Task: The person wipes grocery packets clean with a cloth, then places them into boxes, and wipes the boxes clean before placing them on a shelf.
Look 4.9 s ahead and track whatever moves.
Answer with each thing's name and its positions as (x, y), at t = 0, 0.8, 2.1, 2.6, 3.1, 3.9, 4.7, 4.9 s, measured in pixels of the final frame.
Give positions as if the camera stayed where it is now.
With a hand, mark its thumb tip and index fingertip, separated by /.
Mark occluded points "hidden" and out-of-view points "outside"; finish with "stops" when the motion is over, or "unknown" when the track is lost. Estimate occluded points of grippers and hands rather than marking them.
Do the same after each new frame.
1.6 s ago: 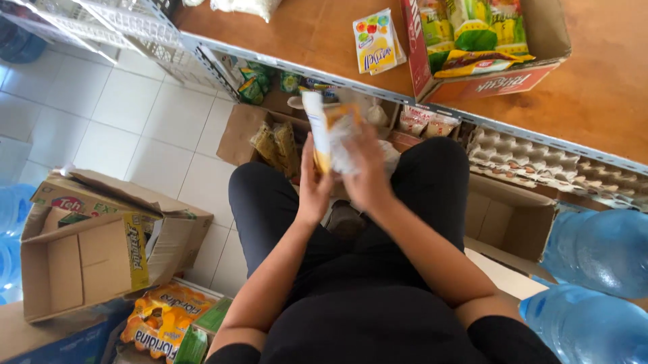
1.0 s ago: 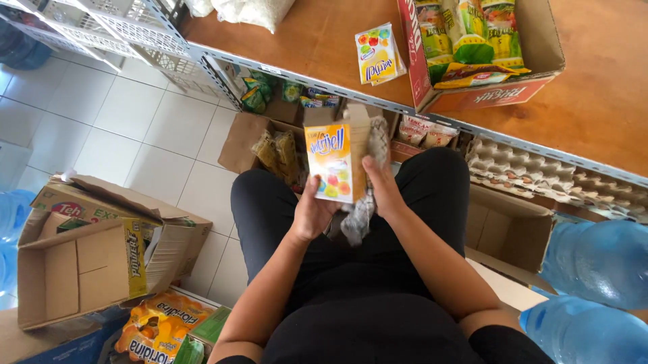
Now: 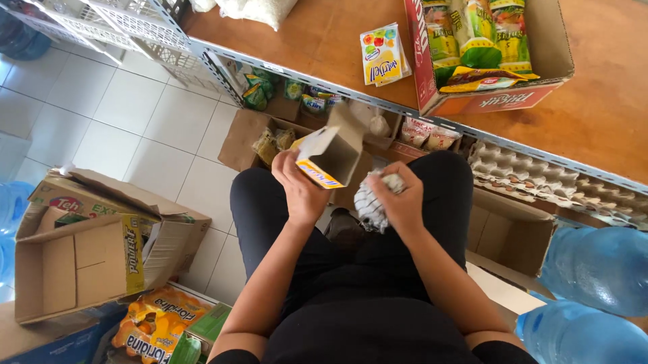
small yellow Nutrijell carton: (330, 157) (322, 171) (358, 165) (360, 165) (359, 165) (326, 154) (323, 38) (327, 44)
white checked cloth: (375, 200) (369, 225) (381, 211) (383, 206) (383, 204) (392, 193) (372, 204) (372, 200)
left hand: (333, 176)/(293, 149) (320, 186)/(303, 171) (344, 170)/(327, 140) (340, 172)/(332, 143) (339, 168)/(334, 141) (335, 183)/(310, 148) (320, 71)/(305, 24) (318, 81)/(296, 36)
right hand: (374, 176)/(379, 177) (352, 202)/(350, 187) (372, 177)/(386, 187) (378, 169)/(387, 179) (375, 168)/(387, 178) (379, 159)/(382, 157) (370, 168)/(359, 175) (371, 165)/(360, 171)

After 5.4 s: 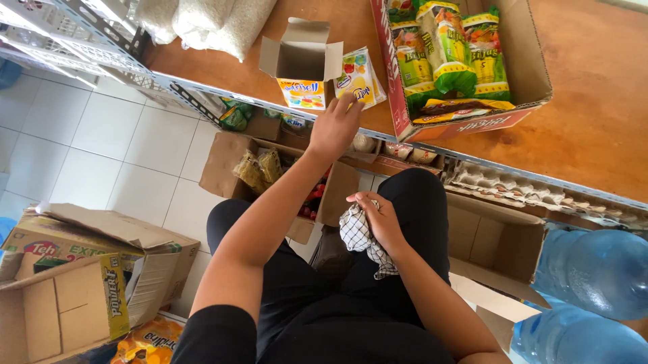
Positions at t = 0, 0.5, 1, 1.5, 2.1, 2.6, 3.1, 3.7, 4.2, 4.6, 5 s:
white checked cloth: (360, 231) (362, 231) (372, 224) (382, 232) (395, 242) (348, 252) (342, 269) (387, 239) (347, 251) (345, 239) (358, 247)
yellow Nutrijell sachet: (354, 79) (359, 79) (342, 178) (321, 224) (337, 234) (332, 233) (364, 217) (356, 257) (334, 231) (339, 219) (292, 222)
left hand: (358, 118)/(361, 108) (358, 104)/(358, 96) (307, 178)/(311, 179) (282, 206)/(305, 172) (302, 210)/(335, 183) (303, 213)/(334, 188) (329, 226)/(347, 197) (326, 228)/(352, 198) (307, 225)/(340, 223) (314, 231)/(346, 208) (279, 219)/(302, 203)
right hand: (361, 195)/(350, 201) (364, 192)/(353, 197) (392, 184)/(384, 164) (380, 208)/(391, 186) (394, 240)/(410, 221) (333, 284)/(323, 266) (329, 274)/(329, 242) (403, 202)/(388, 187) (328, 284)/(322, 260) (337, 255)/(335, 233) (345, 255)/(342, 228)

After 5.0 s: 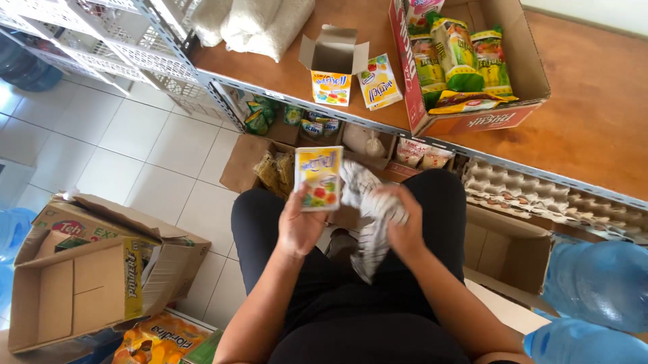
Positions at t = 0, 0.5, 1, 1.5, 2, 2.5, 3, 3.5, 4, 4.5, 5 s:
white checked cloth: (375, 210) (368, 222) (363, 211) (361, 212) (360, 211) (359, 212) (359, 214) (362, 203) (366, 184) (381, 243) (361, 238)
yellow Nutrijell sachet: (319, 178) (344, 178) (328, 10) (324, 21) (329, 43) (329, 61) stops
yellow Nutrijell sachet: (379, 82) (379, 82) (379, 82) (379, 82) (379, 82) (379, 82) (379, 82) (370, 76) (377, 150) (374, 196) (341, 204)
left hand: (304, 186)/(323, 176) (333, 171)/(334, 155) (314, 6)/outside (310, 16)/(306, 8) (316, 40)/(315, 30) (321, 48)/(317, 23) (368, 96)/(372, 75) (357, 97)/(355, 91) (348, 193)/(349, 193) (334, 189)/(336, 190) (327, 188)/(345, 163)
right hand: (362, 218)/(361, 192) (347, 198)/(347, 185) (353, 183)/(350, 179) (350, 184)/(347, 182) (347, 185)/(345, 183) (347, 186)/(344, 184) (347, 186)/(345, 187) (362, 178)/(364, 172) (351, 189)/(361, 161) (391, 204)/(378, 179) (359, 261)/(340, 231)

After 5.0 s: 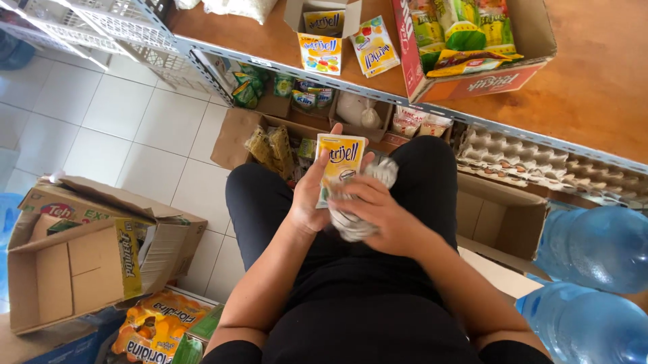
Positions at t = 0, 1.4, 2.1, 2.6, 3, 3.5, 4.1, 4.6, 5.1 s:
white checked cloth: (359, 200) (366, 194) (358, 197) (356, 197) (356, 198) (356, 198) (356, 198) (357, 201) (363, 170)
yellow Nutrijell sachet: (338, 167) (306, 19) (320, 6) (321, 14) stops
yellow Nutrijell sachet: (375, 47) (375, 47) (375, 47) (375, 47) (375, 47) (375, 47) (375, 47) (362, 49) (341, 103)
left hand: (323, 151)/(340, 126) (285, 38)/(284, 26) (295, 9)/outside (299, 32)/(302, 18) (307, 42)/(313, 2) (302, 20)/(310, 12) (368, 79)/(375, 60) (356, 74)/(362, 52) (313, 115)/(325, 121)
right hand: (359, 223)/(338, 193) (358, 166)/(355, 159) (342, 170)/(340, 168) (341, 172)/(338, 170) (341, 173)/(337, 170) (341, 172)/(338, 169) (339, 172)/(337, 170) (340, 173)/(337, 172) (395, 131)/(371, 132)

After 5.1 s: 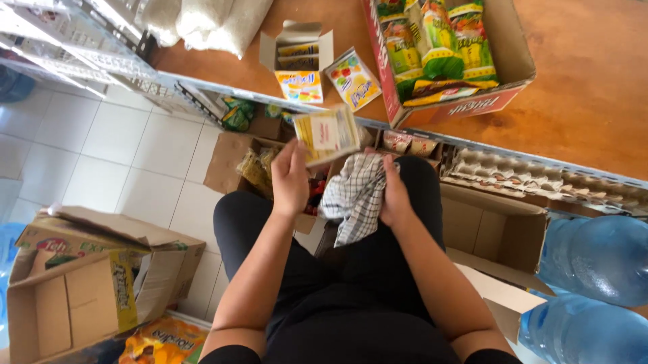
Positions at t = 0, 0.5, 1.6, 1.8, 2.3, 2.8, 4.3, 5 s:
white checked cloth: (355, 195) (409, 191) (367, 230) (361, 208) (328, 229) (323, 184) (350, 240) (353, 211)
yellow Nutrijell sachet: (327, 134) (335, 173) (348, 194) (335, 186) (292, 204) (319, 212) (318, 188) (292, 22)
left hand: (301, 144)/(314, 149) (304, 178)/(317, 151) (317, 193)/(326, 172) (305, 200)/(307, 170) (268, 205)/(309, 191) (321, 219)/(325, 184) (301, 192)/(315, 189) (274, 18)/(269, 4)
right hand: (386, 156)/(362, 156) (416, 162)/(430, 145) (362, 196)/(363, 173) (352, 204)/(354, 183) (338, 245)/(322, 231) (316, 191)/(316, 160) (332, 213)/(332, 193) (341, 187)/(338, 181)

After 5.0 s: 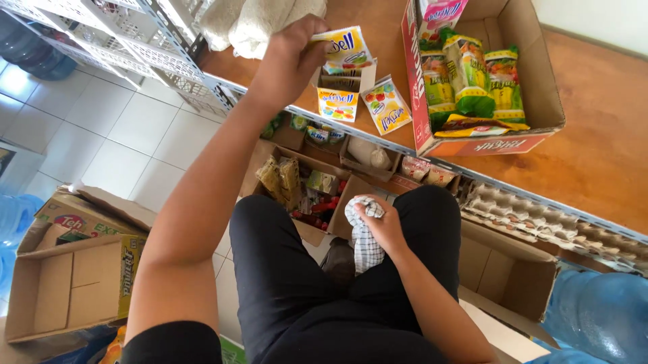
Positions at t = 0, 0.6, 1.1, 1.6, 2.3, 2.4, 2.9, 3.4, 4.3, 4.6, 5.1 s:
white checked cloth: (366, 231) (362, 229) (363, 228) (361, 229) (403, 181) (380, 182) (370, 228) (358, 246) (362, 212) (375, 223) (370, 244)
yellow Nutrijell sachet: (342, 51) (347, 73) hidden hidden hidden hidden hidden hidden hidden hidden hidden
yellow Nutrijell sachet: (386, 105) (386, 105) (386, 105) (378, 103) (360, 165) (363, 172) (377, 211) (348, 198) (356, 208) (358, 211) (340, 202)
left hand: (327, 45)/(326, 33) (337, 71)/(336, 57) (365, 80)/(364, 62) (383, 130)/(383, 109) (333, 166)/(344, 171) (349, 188)/(361, 193) (348, 204)/(362, 201) (337, 191)/(330, 176) (351, 216)/(359, 192) (335, 205)/(357, 198) (329, 199)/(333, 193)
right hand: (357, 206)/(355, 200) (352, 204)/(350, 199) (351, 205)/(349, 201) (348, 205)/(348, 203) (406, 180)/(417, 163) (364, 185)/(376, 162) (395, 187)/(378, 189) (351, 219)/(358, 194) (349, 224)/(352, 196) (386, 174)/(374, 170) (350, 222)/(354, 208)

